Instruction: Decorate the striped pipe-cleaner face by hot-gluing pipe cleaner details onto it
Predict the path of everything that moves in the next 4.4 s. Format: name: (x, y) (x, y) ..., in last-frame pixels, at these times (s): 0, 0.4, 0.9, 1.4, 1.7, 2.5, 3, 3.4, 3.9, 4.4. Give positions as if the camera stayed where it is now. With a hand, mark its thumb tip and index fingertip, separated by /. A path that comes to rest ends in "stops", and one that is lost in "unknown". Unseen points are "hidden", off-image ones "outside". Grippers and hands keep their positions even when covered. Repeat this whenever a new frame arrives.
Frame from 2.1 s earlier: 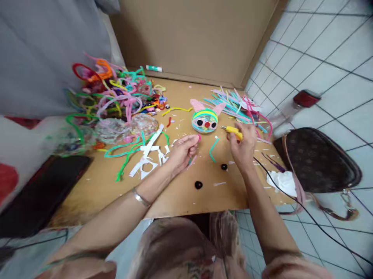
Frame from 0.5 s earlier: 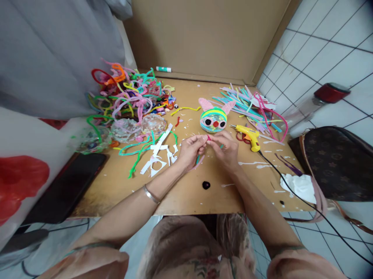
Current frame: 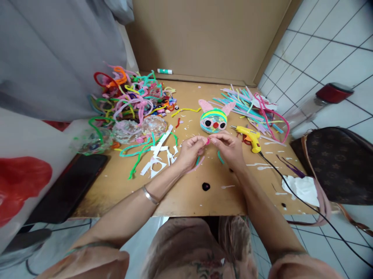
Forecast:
yellow hot glue gun: (250, 136) (250, 136) (250, 136) (254, 133) (260, 116) (234, 124) (233, 124) (234, 124) stops
small hot-pink pipe cleaner coil: (208, 141) (209, 143) (206, 140) (205, 138) (203, 136) (203, 136) (203, 136) stops
left hand: (212, 139)/(204, 146) (213, 140)/(206, 146) (208, 139)/(202, 142) (209, 137)/(203, 141) stops
right hand: (210, 138)/(208, 139) (212, 137)/(209, 144) (238, 128)/(231, 131) (248, 135)/(257, 136) (248, 126)/(258, 123) (231, 133)/(236, 132) (232, 134)/(237, 134) (234, 134)/(238, 133) stops

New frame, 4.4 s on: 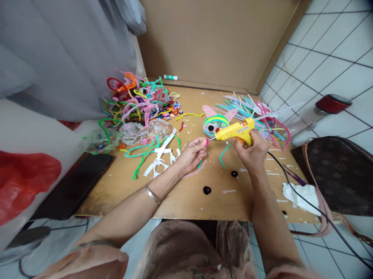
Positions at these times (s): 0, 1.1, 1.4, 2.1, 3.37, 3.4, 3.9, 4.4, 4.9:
yellow hot glue gun: (238, 130) (236, 131) (261, 125) (253, 139) stops
right hand: (237, 141)/(241, 140) (236, 141)/(240, 140) (250, 133)/(257, 136) (248, 139)/(260, 139) (215, 143)/(210, 145) (215, 143)/(210, 145) (214, 145)/(210, 146) (208, 145)/(209, 145) (209, 144)/(210, 145)

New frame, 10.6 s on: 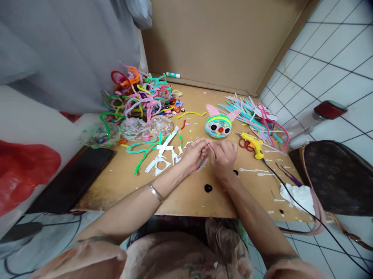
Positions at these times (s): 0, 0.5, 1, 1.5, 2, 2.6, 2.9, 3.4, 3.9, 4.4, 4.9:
left hand: (212, 140)/(207, 144) (205, 132)/(197, 139) (212, 134)/(207, 140) (217, 139)/(212, 146) (219, 142)/(216, 143) (217, 141)/(214, 143) (215, 141)/(213, 145) (215, 139)/(210, 145) (218, 142)/(211, 147) (219, 142)/(213, 146) (214, 139)/(210, 144)
right hand: (210, 144)/(208, 145) (206, 147)/(198, 138) (216, 143)/(213, 140) (215, 140)/(213, 143) (218, 139)/(215, 141) (216, 140)/(215, 140) (215, 141)/(214, 144) (217, 139)/(213, 145) (213, 141)/(209, 140) (216, 139)/(215, 141) (221, 137)/(216, 138)

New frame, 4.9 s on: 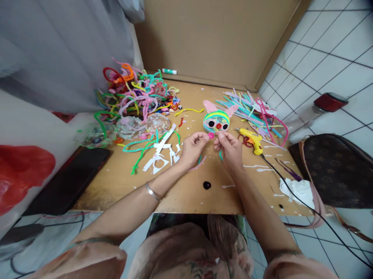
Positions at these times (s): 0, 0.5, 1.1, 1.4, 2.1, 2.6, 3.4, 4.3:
small hot-pink pipe cleaner coil: (211, 136) (214, 139) (213, 139) (213, 140) (212, 140) (217, 141) (213, 140) (242, 117)
left hand: (213, 136)/(208, 141) (211, 141)/(212, 141) (214, 139)/(211, 141) (213, 139)/(210, 143) (216, 140)/(210, 145) (215, 140)/(213, 144) (214, 138)/(210, 145) (222, 117)/(212, 111)
right hand: (219, 133)/(215, 135) (215, 136)/(215, 136) (216, 135)/(213, 139) (213, 137)/(213, 140) (213, 138)/(213, 141) (217, 137)/(217, 141) (214, 137)/(215, 141) (245, 112)/(243, 120)

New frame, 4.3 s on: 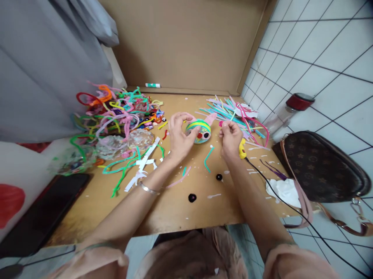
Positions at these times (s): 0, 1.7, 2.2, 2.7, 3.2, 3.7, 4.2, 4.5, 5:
small hot-pink pipe cleaner coil: (221, 124) (205, 127) (206, 126) (209, 126) (211, 126) (211, 126) (213, 125) (209, 127) (195, 134)
left hand: (201, 127)/(191, 122) (191, 129)/(182, 130) (191, 131)/(183, 130) unknown
right hand: (223, 119)/(223, 126) (205, 125)/(204, 127) (207, 125)/(204, 127) (210, 125)/(209, 126) (213, 126)/(211, 127) (213, 125)/(211, 127) (216, 123)/(215, 127) (211, 125)/(210, 129) (195, 139)/(190, 138)

